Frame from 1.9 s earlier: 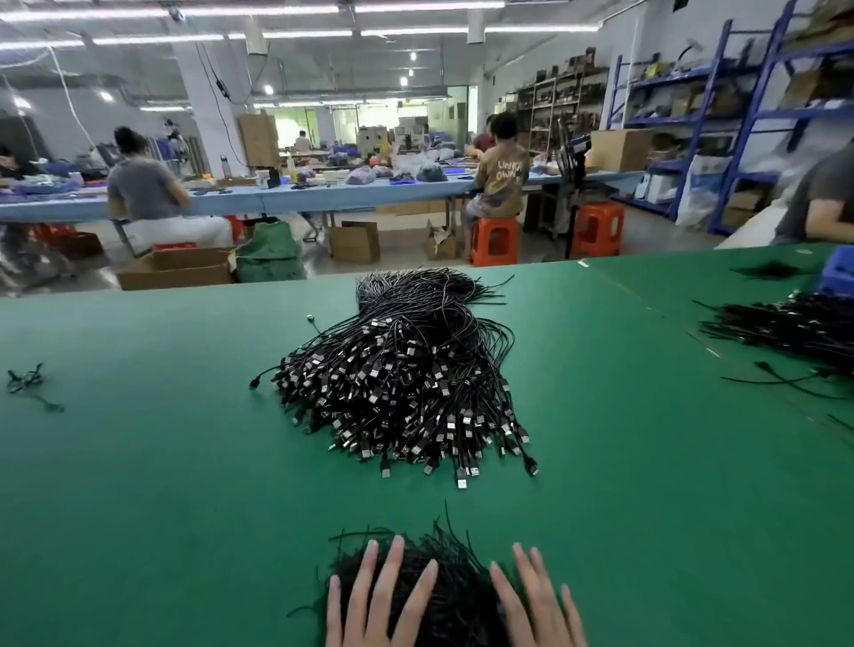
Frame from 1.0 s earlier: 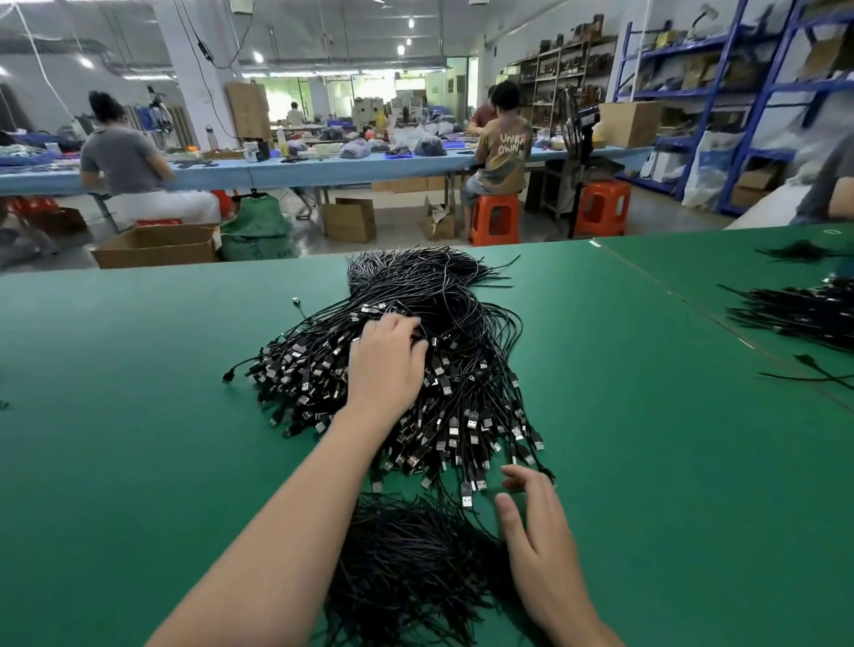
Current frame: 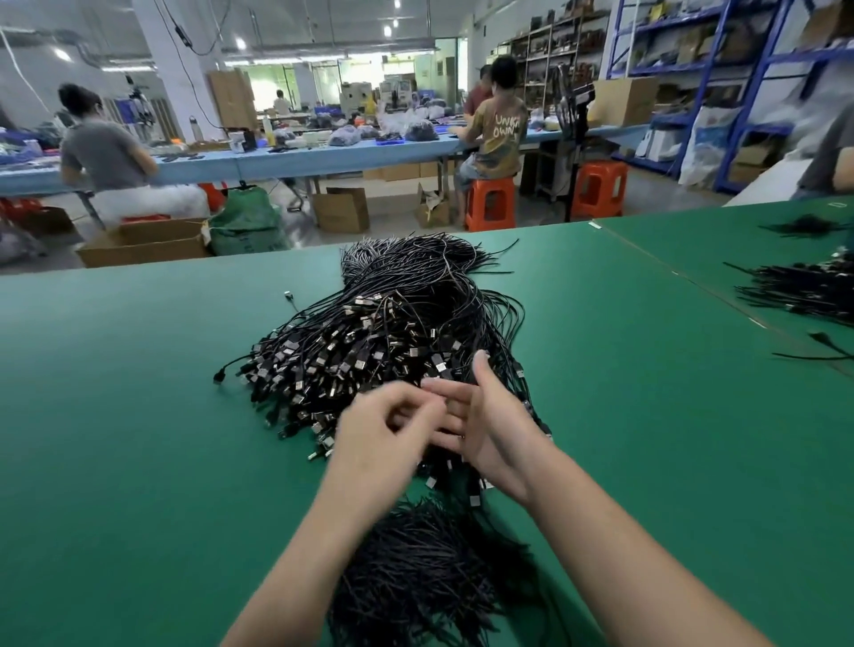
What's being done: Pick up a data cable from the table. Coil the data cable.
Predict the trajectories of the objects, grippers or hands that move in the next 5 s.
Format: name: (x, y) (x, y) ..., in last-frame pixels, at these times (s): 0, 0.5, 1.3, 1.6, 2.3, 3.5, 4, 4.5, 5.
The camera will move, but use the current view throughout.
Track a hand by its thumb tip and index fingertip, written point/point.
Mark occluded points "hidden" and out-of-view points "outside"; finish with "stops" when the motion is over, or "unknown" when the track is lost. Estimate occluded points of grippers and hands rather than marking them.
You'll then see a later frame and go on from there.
black USB data cable: (407, 400) (480, 448) (501, 435) (467, 518) (471, 577) (458, 604) (462, 627) (463, 631) (470, 583)
left hand: (440, 405)/(446, 410) (449, 429)/(476, 379) (484, 501)/(465, 521) (437, 438)/(434, 472) (435, 478)/(429, 519) (448, 559)/(455, 612) (450, 589)/(461, 607) (454, 603)/(459, 609) (449, 543)/(456, 542)
right hand: (473, 358)/(418, 392) (441, 402)/(462, 464) (481, 421)/(438, 393) (447, 470)/(447, 580) (454, 531)/(445, 638) (443, 533)/outside (435, 637)/outside (452, 607)/(452, 638) (462, 590)/(428, 608)

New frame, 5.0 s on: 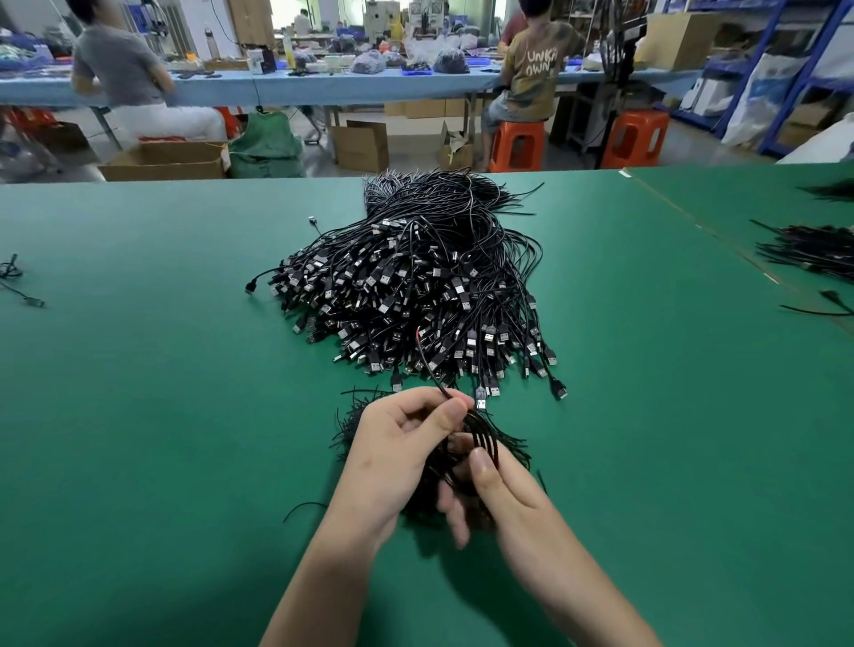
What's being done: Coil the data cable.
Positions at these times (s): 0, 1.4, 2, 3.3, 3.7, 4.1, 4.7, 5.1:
black USB data cable: (478, 440) (499, 419) (491, 424) (487, 407) (506, 416) (494, 422) (491, 424) (486, 427)
black twist tie: hidden hidden hidden hidden hidden (413, 431) (432, 393) (433, 394)
left hand: (465, 404)/(469, 411) (408, 430)/(421, 416) (421, 429)/(418, 424) (474, 404)/(484, 464) (403, 404)/(417, 410) (416, 426)/(415, 424) (416, 401)/(421, 400) (417, 404)/(420, 406)
right hand: (471, 443)/(440, 462) (498, 414)/(497, 453) (489, 422)/(488, 462) (483, 403)/(458, 425) (508, 393)/(483, 411) (495, 405)/(473, 426) (493, 406)/(472, 429) (488, 413)/(466, 436)

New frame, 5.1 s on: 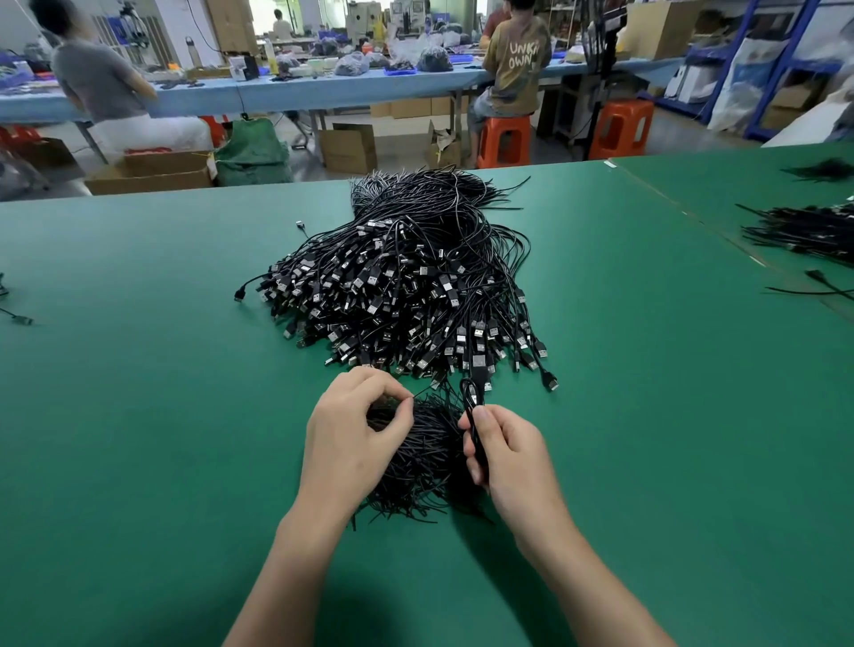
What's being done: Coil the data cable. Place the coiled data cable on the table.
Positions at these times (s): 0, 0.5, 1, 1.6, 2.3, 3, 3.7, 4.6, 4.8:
black USB data cable: (476, 422) (462, 413) (468, 421) (464, 430) (466, 432) (460, 443) (467, 419) (456, 428) (462, 423)
black twist tie: (422, 392) (451, 415) (463, 418) (477, 442) (479, 425) (471, 422) (473, 415) (464, 423) (473, 427)
left hand: (407, 402)/(410, 404) (443, 416)/(454, 406) (454, 422)/(456, 422) (467, 440)/(476, 462) (466, 426)/(478, 440) (466, 424)/(479, 447) (470, 416)/(480, 427) (458, 437)/(424, 367) (454, 431)/(464, 392)
right hand: (477, 408)/(456, 432) (466, 397)/(477, 438) (470, 403)/(467, 450) (465, 428)/(454, 464) (468, 432)/(469, 474) (456, 437)/(449, 477) (478, 406)/(483, 419) (468, 409)/(474, 432) (476, 412)/(475, 425)

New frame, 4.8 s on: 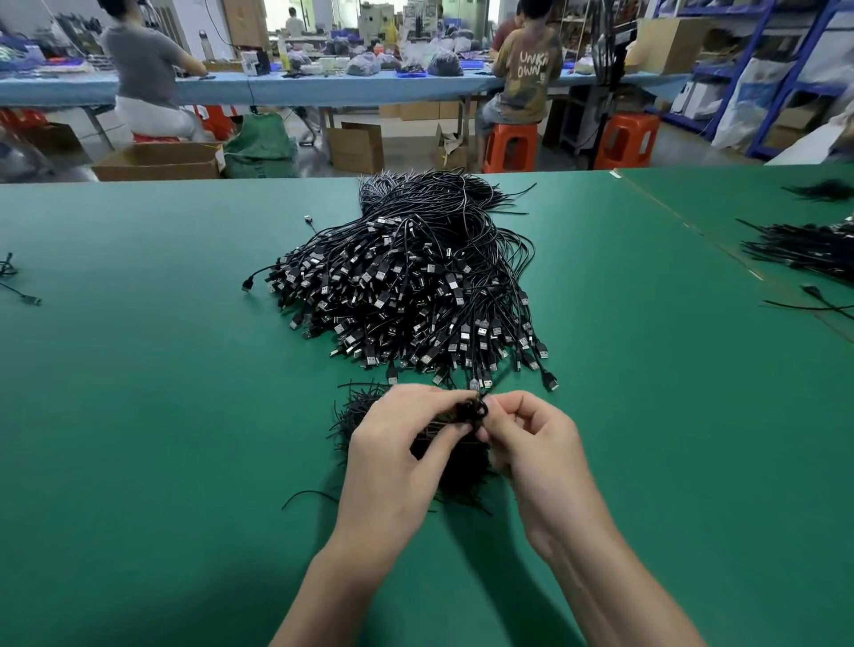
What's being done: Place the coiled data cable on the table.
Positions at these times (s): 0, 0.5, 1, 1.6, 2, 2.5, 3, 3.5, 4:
black USB data cable: (467, 414) (471, 416) (479, 411) (474, 407) (487, 420) (481, 418) (513, 410) (611, 369) (634, 360)
black twist tie: (478, 418) (476, 415) (484, 415) (481, 404) (492, 414) (485, 413) (514, 406) (611, 372) hidden
left hand: (459, 421)/(471, 383) (471, 427)/(443, 372) (454, 408)/(483, 392) (474, 420)/(461, 350) (456, 416)/(487, 411) (484, 432)/(457, 381) (508, 425)/(500, 381) (446, 304)/(434, 281) (424, 260)/(420, 260)
right hand: (480, 404)/(479, 416) (483, 395)/(483, 414) (481, 401)/(479, 405) (486, 386)/(490, 406) (487, 396)/(498, 410) (489, 393)/(498, 414) (522, 391)/(516, 411) (603, 381)/(615, 375) (597, 380)/(625, 367)

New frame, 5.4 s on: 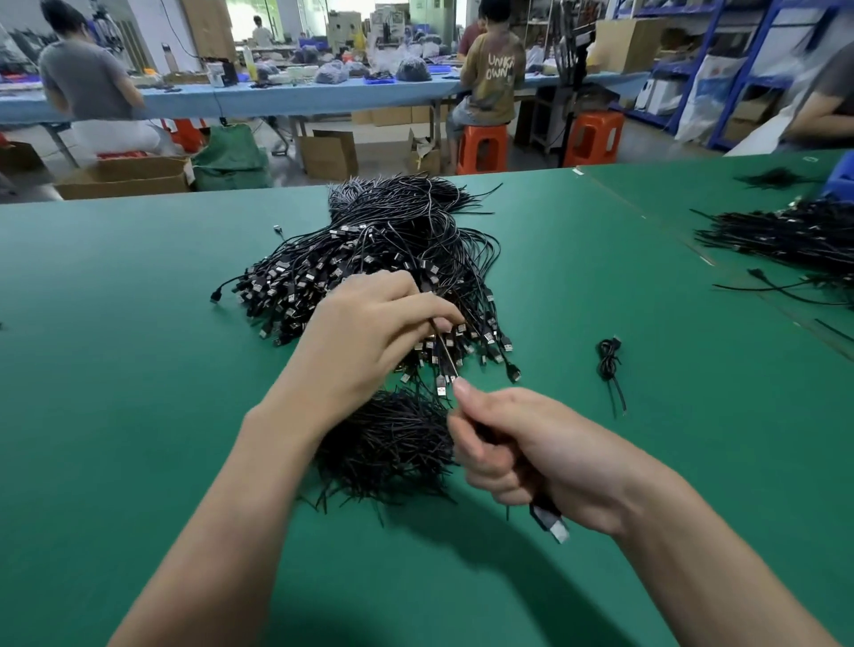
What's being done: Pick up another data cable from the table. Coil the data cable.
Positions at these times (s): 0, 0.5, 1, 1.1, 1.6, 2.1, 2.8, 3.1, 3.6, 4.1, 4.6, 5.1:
black USB data cable: (464, 394) (504, 347) (499, 383) (507, 353) (473, 416) (436, 410) (440, 470) (441, 462) (430, 450) (412, 446) (429, 456) (412, 423)
left hand: (436, 313)/(455, 312) (463, 382)/(468, 375) (439, 366)/(481, 366) (457, 393)/(485, 385) (435, 382)/(467, 383) (432, 431)/(420, 424) (427, 436)/(424, 450) (432, 443)/(430, 444) (419, 419)/(423, 413) (362, 437)/(383, 419) (431, 455)/(418, 499) (400, 428)/(386, 472)
right hand: (446, 381)/(482, 451) (497, 292)/(458, 293) (489, 312)/(463, 342) (513, 294)/(467, 310) (457, 362)/(438, 400) (425, 410)/(435, 465) (425, 456)/(423, 474) (430, 453)/(440, 466) (407, 470)/(430, 467) (446, 466)/(454, 465) (430, 445)/(429, 452) (445, 407)/(451, 368)

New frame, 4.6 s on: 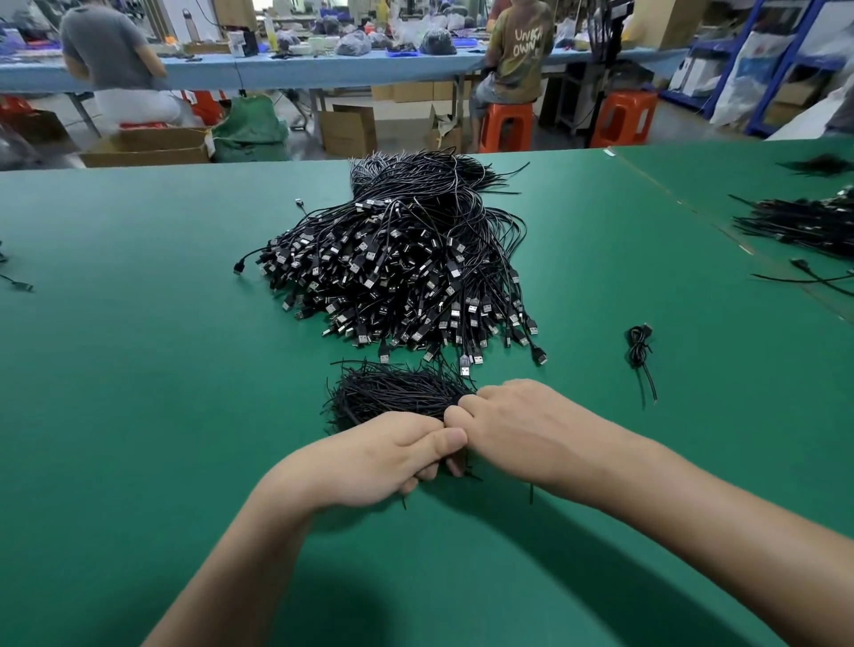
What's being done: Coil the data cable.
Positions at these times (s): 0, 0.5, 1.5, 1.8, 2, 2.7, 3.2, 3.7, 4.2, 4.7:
black USB data cable: (456, 434) (440, 400) (507, 421) (501, 423) (498, 427) (493, 400) (477, 397) (482, 399) (473, 404) (457, 411)
black twist tie: hidden hidden hidden hidden (401, 393) (427, 354) (462, 401) (462, 409) (445, 418) (469, 437)
left hand: (459, 433)/(445, 476) (427, 404)/(412, 447) (398, 385)/(406, 375) (405, 384)/(401, 381) (398, 387)/(397, 387) (411, 357)/(415, 354) (457, 407)/(470, 395) (453, 414)/(469, 401) (449, 418)/(463, 409) (456, 428)/(465, 413)
right hand: (458, 422)/(455, 430) (476, 385)/(481, 346) (504, 402)/(484, 422) (500, 405)/(482, 433) (495, 410)/(478, 435) (488, 398)/(479, 433) (475, 394)/(484, 433) (479, 395)/(471, 437) (471, 409)/(462, 444) (459, 426)/(471, 460)

